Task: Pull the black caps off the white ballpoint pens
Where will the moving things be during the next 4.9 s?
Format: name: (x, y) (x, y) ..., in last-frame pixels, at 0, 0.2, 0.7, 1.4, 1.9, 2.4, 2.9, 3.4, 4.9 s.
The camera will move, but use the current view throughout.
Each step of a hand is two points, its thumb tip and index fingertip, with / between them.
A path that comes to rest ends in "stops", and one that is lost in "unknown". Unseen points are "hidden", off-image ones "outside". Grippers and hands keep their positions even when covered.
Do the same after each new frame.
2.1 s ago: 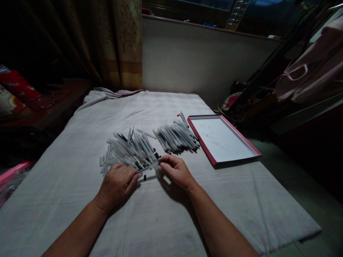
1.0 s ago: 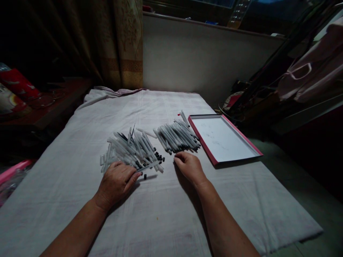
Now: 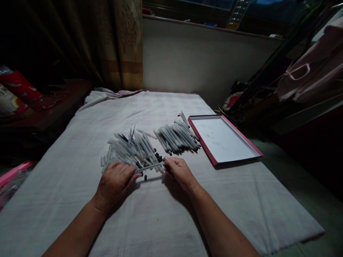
white ballpoint pen: (146, 168) (145, 167) (137, 154) (140, 157) (148, 169) (147, 169) (145, 168) (145, 170) hidden
thin black ink refill: (153, 166) (157, 163) (170, 146) (160, 152) stops
left hand: (139, 173)/(136, 172) (139, 173)/(136, 172) (122, 165)/(120, 163) (125, 167)/(124, 163) (137, 172)/(137, 169) (135, 174)/(133, 179) (132, 171)/(125, 182) (133, 173)/(127, 181) (121, 160)/(123, 153)
right hand: (164, 155)/(166, 171) (167, 152)/(165, 169) (186, 143)/(179, 153) (170, 158)/(168, 159) (165, 155)/(164, 172) (160, 163)/(162, 168) (158, 165)/(158, 163) (158, 166)/(162, 175) (171, 143)/(168, 144)

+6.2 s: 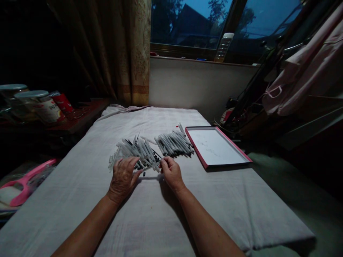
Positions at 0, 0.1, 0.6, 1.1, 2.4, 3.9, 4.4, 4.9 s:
white ballpoint pen: (149, 166) (149, 168) (151, 168) (150, 167) (150, 168) (151, 167) (150, 168) (138, 164)
left hand: (140, 169)/(139, 160) (142, 172)/(142, 165) (144, 174)/(143, 174) (143, 173)/(140, 174) (144, 174)/(142, 175) (142, 174)/(141, 176) (142, 173)/(141, 173) (131, 168)/(133, 164)
right hand: (161, 159)/(160, 163) (161, 160)/(160, 164) (161, 161)/(161, 164) (160, 162)/(159, 162) (160, 163)/(161, 161) (164, 164)/(159, 162) (166, 156)/(166, 160) (168, 156)/(168, 158)

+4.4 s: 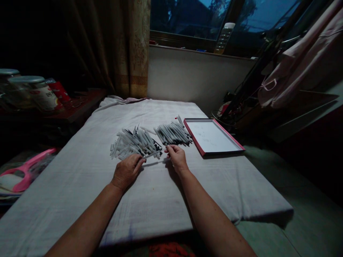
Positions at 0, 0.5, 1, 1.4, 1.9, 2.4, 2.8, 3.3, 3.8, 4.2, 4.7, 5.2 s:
white ballpoint pen: (151, 155) (139, 152) (148, 155) (150, 159) (147, 158) (145, 155) (147, 159) (163, 134) (158, 142) (161, 144) stops
left hand: (144, 160)/(142, 160) (133, 155)/(134, 152) (141, 160)/(144, 155) (146, 161)/(144, 164) (145, 157)/(139, 170) (144, 158)/(143, 163) (144, 164)/(143, 164) (126, 148)/(120, 157) (128, 149)/(128, 145) (123, 148)/(124, 145) (121, 148)/(123, 144) (128, 151)/(130, 143)
right hand: (166, 144)/(166, 148) (168, 144)/(168, 146) (154, 149)/(157, 161) (157, 148)/(160, 159) (156, 149)/(158, 160) (158, 147)/(159, 155) (152, 160)/(157, 169) (167, 141)/(170, 144) (161, 148)/(160, 145) (175, 141)/(174, 141) (174, 141)/(174, 141) (173, 143)/(171, 145)

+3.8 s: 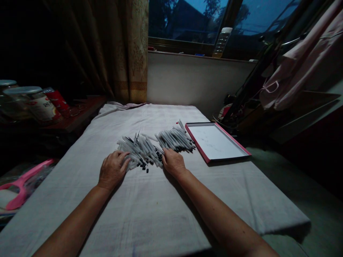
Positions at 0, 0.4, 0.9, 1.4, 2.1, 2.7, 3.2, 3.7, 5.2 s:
white ballpoint pen: hidden hidden hidden (168, 146) (153, 167) stops
left hand: (128, 158)/(129, 154) (124, 158)/(125, 154) (122, 158)/(124, 153) (129, 161)/(131, 153) (142, 172)/(140, 172) (141, 172)/(140, 172) (142, 174)/(141, 173) (143, 174)/(141, 175) (142, 173)/(140, 178)
right hand: (163, 155)/(162, 152) (178, 148)/(176, 148) (176, 147)/(177, 148) (176, 150)/(174, 152) (163, 162)/(165, 167) (163, 163)/(162, 164) (163, 164)/(163, 163) (162, 163)/(164, 166) (166, 163)/(166, 161)

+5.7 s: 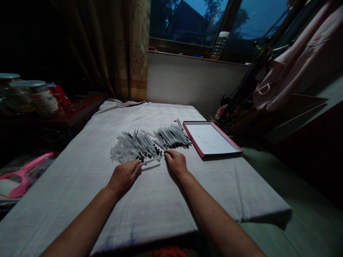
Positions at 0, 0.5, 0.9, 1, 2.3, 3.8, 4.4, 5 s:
left hand: (141, 165)/(140, 167) (141, 165)/(141, 165) (142, 165)/(141, 164) (142, 165)/(141, 163) (140, 165)/(140, 161) (135, 160)/(138, 154) (136, 157)/(138, 153) (132, 147)/(136, 143)
right hand: (165, 154)/(162, 153) (160, 154)/(160, 159) (162, 153)/(162, 156) (162, 152)/(162, 156) (163, 150)/(164, 163) (166, 144)/(165, 146) (178, 144)/(175, 143) (174, 147)/(172, 144)

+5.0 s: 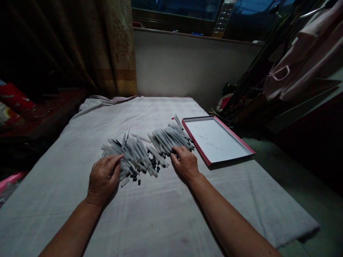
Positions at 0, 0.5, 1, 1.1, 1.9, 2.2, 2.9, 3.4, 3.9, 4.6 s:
white ballpoint pen: hidden hidden (161, 149) (153, 154) (148, 168) stops
left hand: (119, 163)/(124, 156) (120, 164)/(127, 157) (124, 166)/(127, 155) (128, 168)/(129, 155) (136, 174)/(137, 171) (137, 174)/(137, 173) (138, 175)/(137, 174) (138, 174)/(137, 173) (138, 174)/(137, 174) (135, 174)/(134, 173)
right hand: (173, 153)/(171, 149) (174, 153)/(173, 152) (176, 152)/(176, 151) (170, 157)/(170, 157) (160, 164)/(160, 168) (161, 165)/(159, 162) (162, 164)/(162, 167) (162, 166)/(160, 165) stops

